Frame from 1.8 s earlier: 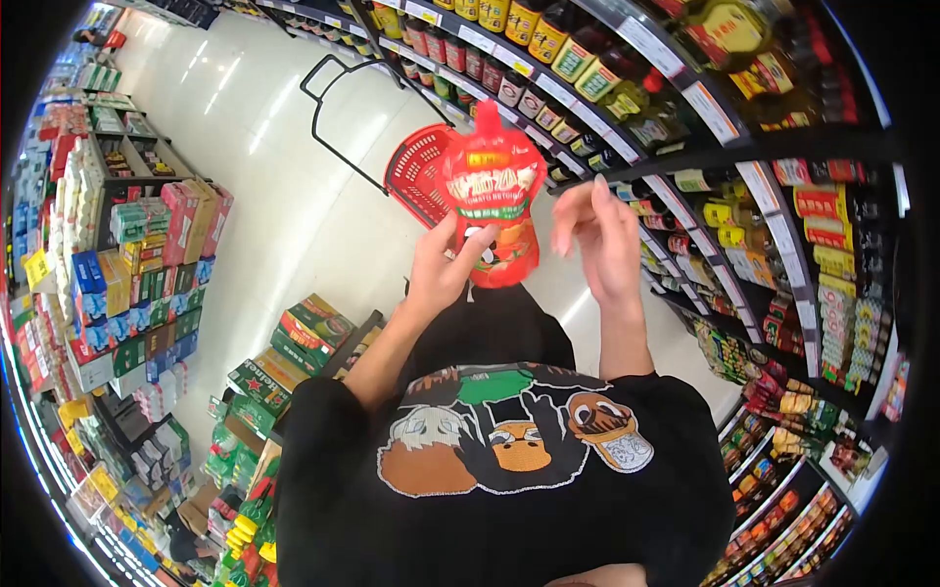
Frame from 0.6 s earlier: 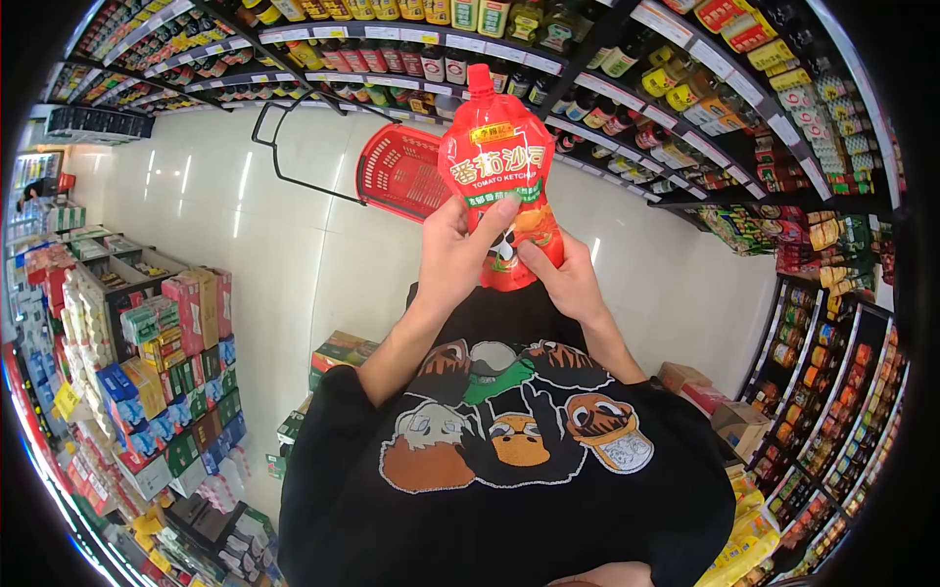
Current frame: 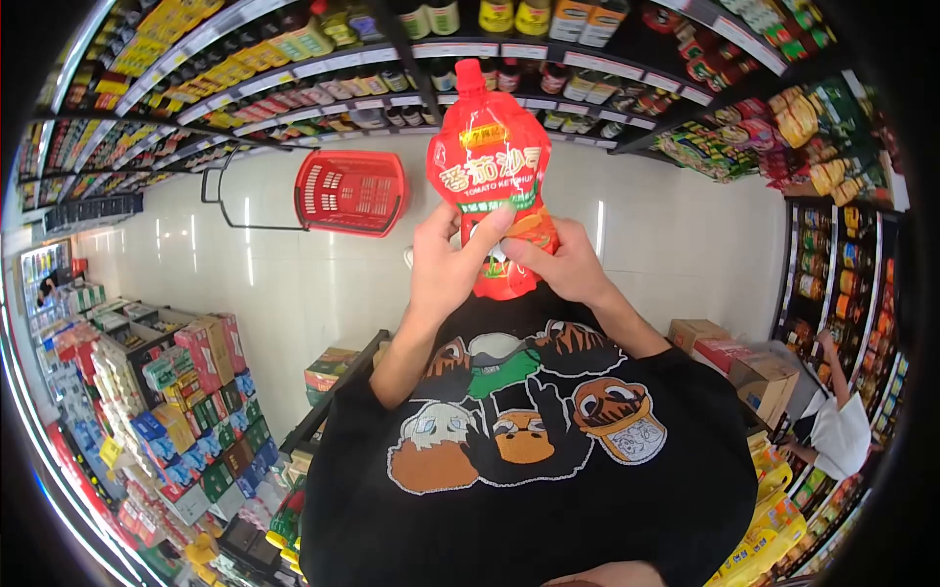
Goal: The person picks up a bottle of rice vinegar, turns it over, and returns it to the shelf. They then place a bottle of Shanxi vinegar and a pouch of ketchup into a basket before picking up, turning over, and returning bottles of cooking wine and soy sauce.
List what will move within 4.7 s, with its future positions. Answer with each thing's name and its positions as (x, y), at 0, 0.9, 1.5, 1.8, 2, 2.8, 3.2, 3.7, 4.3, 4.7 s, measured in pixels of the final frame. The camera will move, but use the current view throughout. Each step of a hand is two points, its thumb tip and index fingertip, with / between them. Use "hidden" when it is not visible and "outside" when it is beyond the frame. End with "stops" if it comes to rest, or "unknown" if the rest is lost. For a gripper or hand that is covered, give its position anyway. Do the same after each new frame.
red ketchup pouch: (491, 179) (546, 162) (678, 134) (698, 133) (699, 130) (689, 50) (688, 53) (679, 52) stops
left hand: (502, 208)/(497, 188) (547, 166)/(544, 154) (697, 164)/(678, 128) (702, 163)/(686, 138) (696, 150)/(680, 125) (689, 71)/(669, 35) (691, 69)/(674, 32) (681, 59)/(659, 29) (680, 63)/(657, 33) (692, 68)/(662, 38)
right hand: (507, 243)/(495, 220) (597, 172)/(592, 134) (703, 114)/(693, 104) (729, 119)/(721, 113) (738, 122)/(732, 113) (716, 47)/(707, 43) (701, 41)/(694, 36) (688, 72)/(698, 65) (689, 75)/(687, 66) (687, 75)/(684, 66)

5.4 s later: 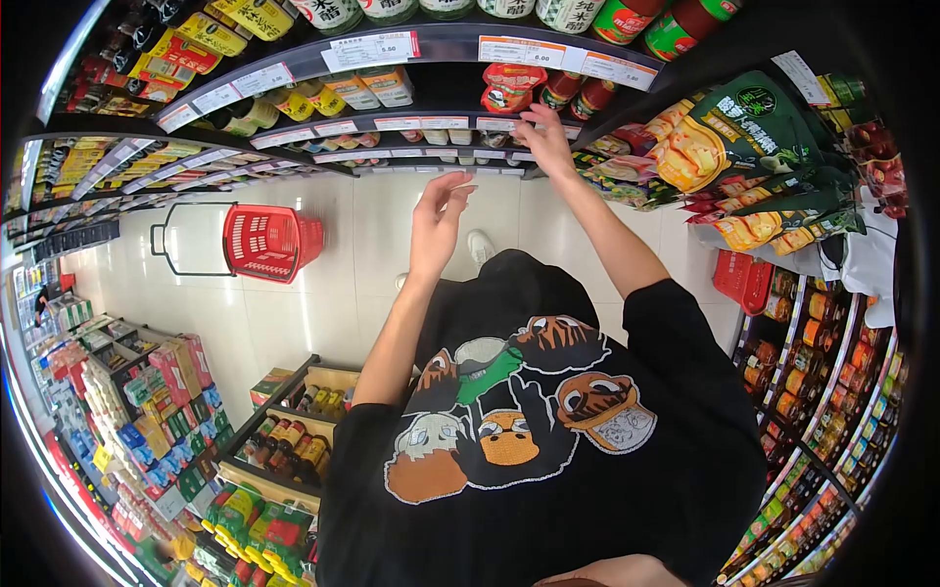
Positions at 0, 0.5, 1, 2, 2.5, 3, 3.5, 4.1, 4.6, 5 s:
red ketchup pouch: (510, 88) (512, 86) (513, 82) (486, 91) (486, 91) hidden hidden hidden hidden hidden
left hand: (460, 191)/(464, 176) (494, 101)/(473, 68) (502, 104)/(486, 71) (257, 308)/(266, 297) (172, 349)/(178, 337) (121, 337)/(126, 330) (97, 324)/(99, 318) (75, 301)/(77, 296) (56, 270)/(57, 264) (49, 246)/(51, 240)
right hand: (516, 122)/(529, 105) (494, 101)/(516, 99) (495, 101)/(522, 93) (332, 239)/(332, 225) (177, 310)/(172, 288) (97, 297)/(93, 271) (84, 293)/(81, 274) (65, 284)/(64, 271) (50, 256)/(49, 251) (40, 245)/(38, 241)

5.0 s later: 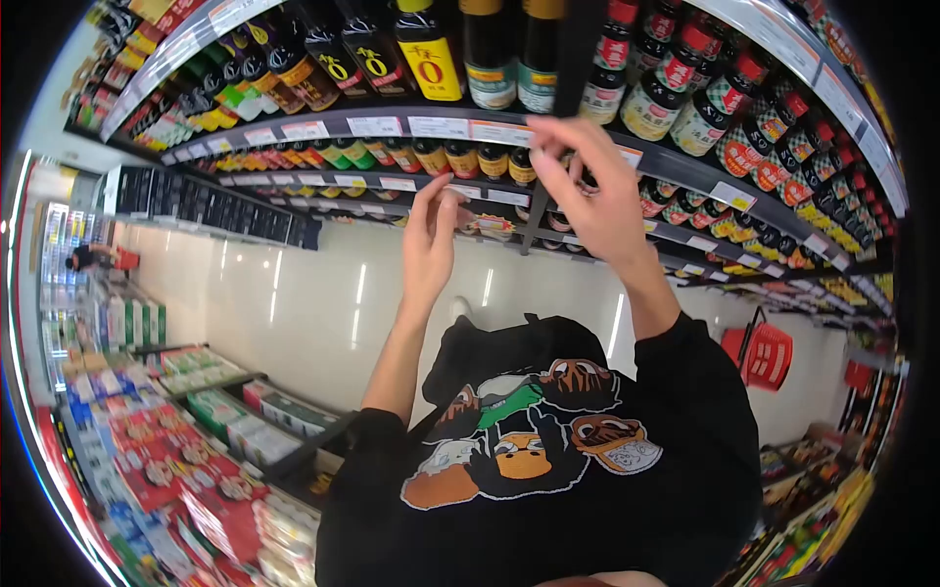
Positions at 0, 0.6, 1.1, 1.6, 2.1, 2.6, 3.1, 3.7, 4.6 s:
yellow-label cooking wine bottle: (427, 53) (421, 60) (434, 55) (432, 56) (403, 68) (392, 200) (513, 291) (691, 370) (845, 359)
left hand: (451, 200)/(454, 181) (394, 149)/(416, 142) (395, 140)/(421, 149) (396, 150)/(418, 151) (378, 175)/(382, 149) (297, 208)/(382, 185) (437, 249)/(534, 298) (707, 376)/(724, 405) (854, 355)/(855, 359)
right hand: (539, 161)/(534, 125) (373, 2)/outside outside (382, 1)/outside (345, 30)/(377, 22) (262, 157)/(293, 137) (514, 231)/(537, 190) (754, 405)/(741, 368) (879, 375)/(878, 349)

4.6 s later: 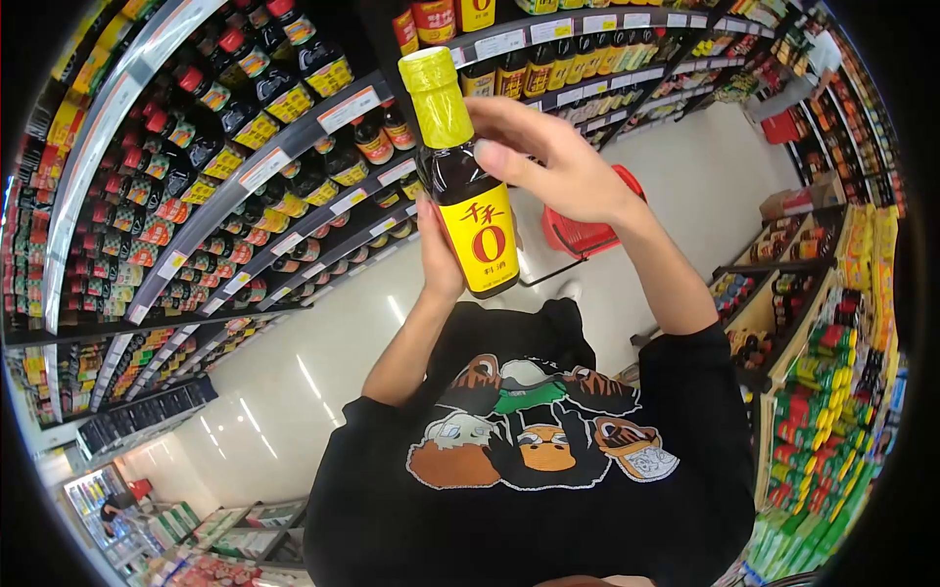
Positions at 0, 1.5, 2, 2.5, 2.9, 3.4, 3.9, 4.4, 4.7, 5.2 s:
yellow-label cooking wine bottle: (467, 194) (535, 4) outside outside outside outside outside outside stops
left hand: (403, 197)/(482, 173) (512, 32)/(504, 36) (530, 47)/(490, 30) (539, 42)/(489, 16) (539, 43)/(493, 11) (544, 40)/(493, 12) (544, 37)/(492, 9) stops
right hand: (477, 157)/(456, 111) outside outside outside outside outside outside outside stops

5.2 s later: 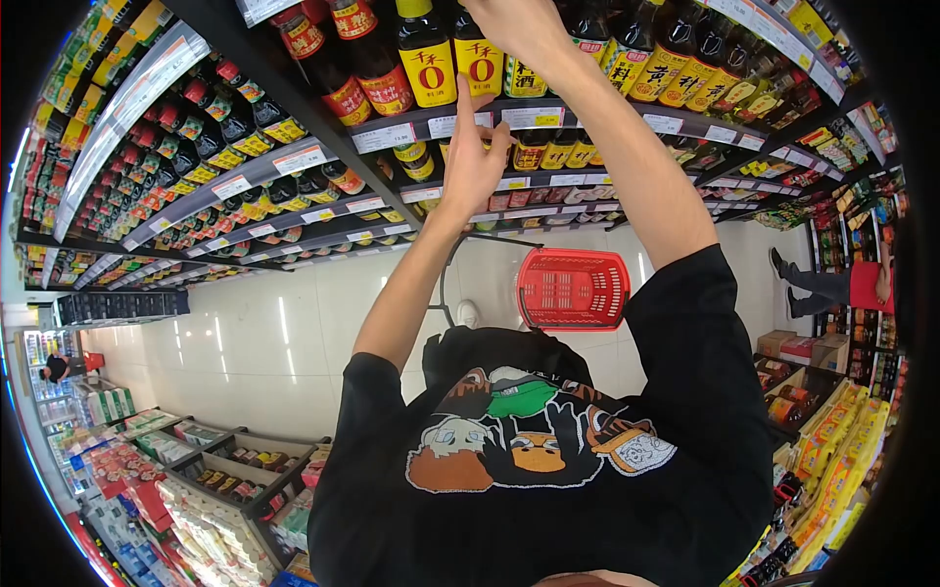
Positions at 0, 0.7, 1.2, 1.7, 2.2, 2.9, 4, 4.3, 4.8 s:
yellow-label cooking wine bottle: (479, 51) (469, 90) (469, 90) (469, 90) (469, 90) (469, 90) hidden hidden hidden
red shopping basket with black handle: (573, 289) (573, 289) (573, 289) (573, 289) (573, 289) (573, 289) (573, 289) (562, 294) (552, 310)
right hand: outside (454, 17)/outside (397, 13)/outside (405, 9)/outside (410, 16)/outside (501, 290)/(493, 293) (414, 291)/(437, 283) (415, 312)/(440, 298) (448, 381)/(458, 380)

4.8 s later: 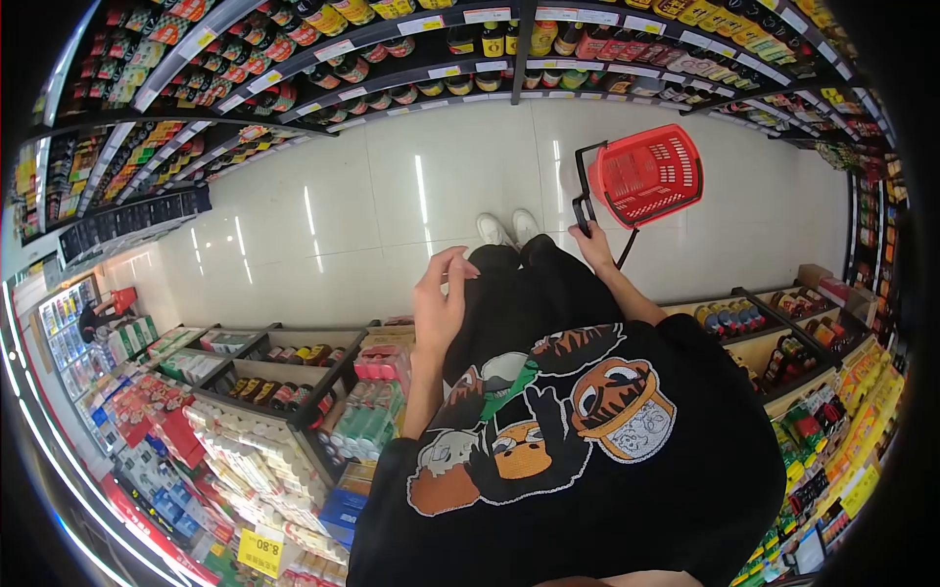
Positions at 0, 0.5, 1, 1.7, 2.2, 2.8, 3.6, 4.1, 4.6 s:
red shopping basket with black handle: (646, 175) (632, 176) (588, 177) (501, 187) (420, 182) (371, 191) (311, 214) (334, 204) (335, 196)
left hand: (461, 260)/(465, 252) (444, 269)/(448, 259) (306, 281)/(313, 271) (210, 288)/(218, 282) (164, 282)/(170, 279) (146, 274)/(149, 282) (130, 282)/(132, 290) (133, 275)/(135, 283) (150, 264)/(151, 270)
right hand: (570, 226)/(576, 227) (554, 190)/(566, 183) (465, 190)/(482, 182) (350, 214)/(361, 206) (269, 194)/(278, 192) (241, 222)/(250, 213) (201, 264)/(210, 265) (215, 249)/(225, 252) (210, 218)/(218, 221)

